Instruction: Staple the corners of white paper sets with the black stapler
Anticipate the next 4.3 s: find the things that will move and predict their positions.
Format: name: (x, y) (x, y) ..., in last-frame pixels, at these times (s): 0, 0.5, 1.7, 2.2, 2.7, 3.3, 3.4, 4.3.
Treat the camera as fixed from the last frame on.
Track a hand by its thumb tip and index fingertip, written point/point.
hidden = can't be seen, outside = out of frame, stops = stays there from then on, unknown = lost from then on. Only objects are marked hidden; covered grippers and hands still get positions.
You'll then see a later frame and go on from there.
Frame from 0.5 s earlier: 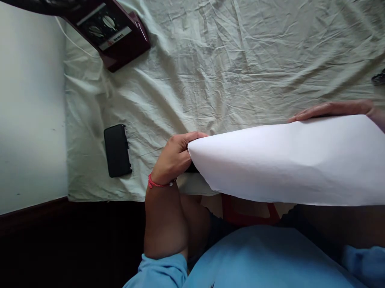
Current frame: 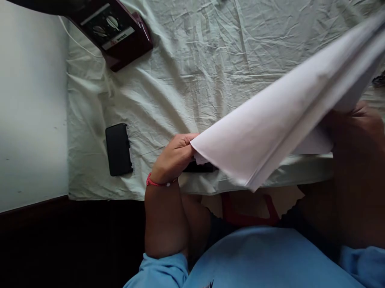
stack of white paper sheets: (288, 112) (279, 88) (264, 118) (280, 103) (286, 109) (286, 109) (287, 108) (282, 106)
black stapler: (196, 167) (196, 167) (196, 167) (196, 167) (194, 162) (189, 155) (189, 155) (194, 158)
left hand: (215, 144)/(208, 156) (206, 127)/(210, 137) (214, 135)/(215, 136) (212, 133)/(208, 131) (207, 174)/(206, 159) (203, 163)/(199, 154) (204, 163)/(199, 155) (192, 129)/(197, 135)
right hand: (310, 105)/(313, 103) (311, 106)/(318, 95) (295, 130)/(295, 126) (302, 124)/(311, 115) (307, 126)/(320, 122) (307, 125)/(317, 121) (306, 124)/(316, 120) (305, 127)/(310, 118)

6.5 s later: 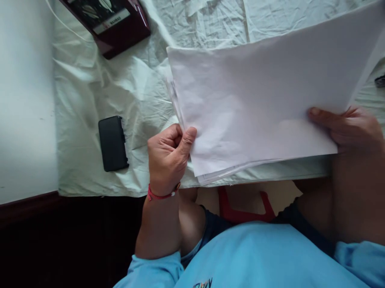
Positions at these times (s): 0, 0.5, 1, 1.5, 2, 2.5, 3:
stack of white paper sheets: (269, 100) (270, 88) (274, 82) (274, 79) (274, 77) (275, 85) (275, 78)
left hand: (197, 127)/(194, 144) (199, 132)/(191, 142) (203, 132)/(195, 135) (203, 136)/(197, 140) (194, 128)/(190, 154) (204, 137)/(198, 152) (204, 142)/(202, 140)
right hand: (305, 112)/(308, 106) (305, 106)/(314, 98) (308, 105)/(317, 98) (311, 106)/(320, 98) (311, 105)/(321, 98) (309, 104)/(319, 97) (313, 106)/(321, 99)

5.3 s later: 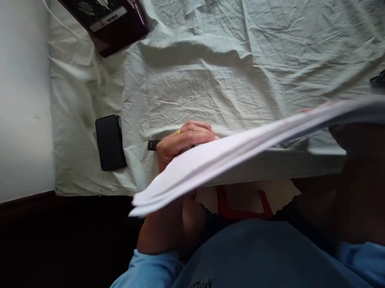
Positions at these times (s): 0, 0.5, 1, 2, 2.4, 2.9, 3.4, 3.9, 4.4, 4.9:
stack of white paper sheets: hidden (262, 137) (264, 112) (266, 111) (262, 111) (256, 109) (256, 108) (257, 106) (259, 104) (268, 109)
black stapler: (155, 145) (155, 145) (155, 145) (143, 141) (169, 146) (169, 150) (174, 152) (174, 153) (174, 151) (177, 159)

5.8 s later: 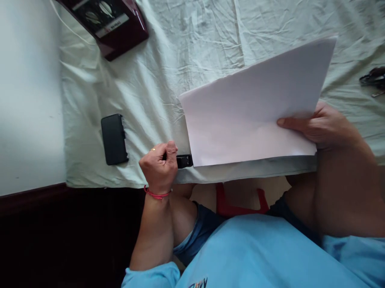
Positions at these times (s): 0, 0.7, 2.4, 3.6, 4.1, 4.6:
stack of white paper sheets: (256, 114) (269, 111) (272, 99) (271, 94) stops
left hand: (173, 140)/(178, 150) (207, 155)/(205, 148) unknown
right hand: (275, 124)/(278, 120) (290, 122)/(299, 112) (303, 102)/(310, 102) (309, 101)/(315, 100) (310, 101)/(320, 96) (311, 102)/(318, 98)

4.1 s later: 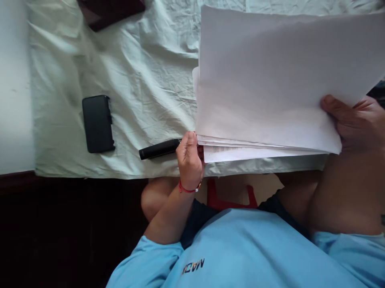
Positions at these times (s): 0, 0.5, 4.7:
stack of white paper sheets: (278, 84) (279, 87) (263, 104)
left hand: (193, 130)/(197, 147) (202, 133)/(202, 145) (190, 121)/(202, 126)
right hand: (315, 100)/(324, 97) (316, 101)/(322, 99) (324, 116)/(332, 103)

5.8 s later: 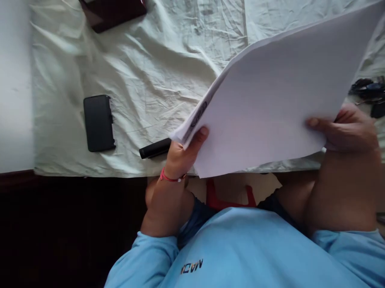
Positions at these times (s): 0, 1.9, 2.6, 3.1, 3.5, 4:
stack of white paper sheets: (271, 102) (264, 103) (273, 93) (259, 90) (248, 94) (241, 94)
right hand: (304, 124)/(304, 119) (289, 134)/(299, 124) (292, 122)/(300, 113) (282, 120)/(292, 113) (271, 124)/(282, 118) (263, 123)/(273, 118)

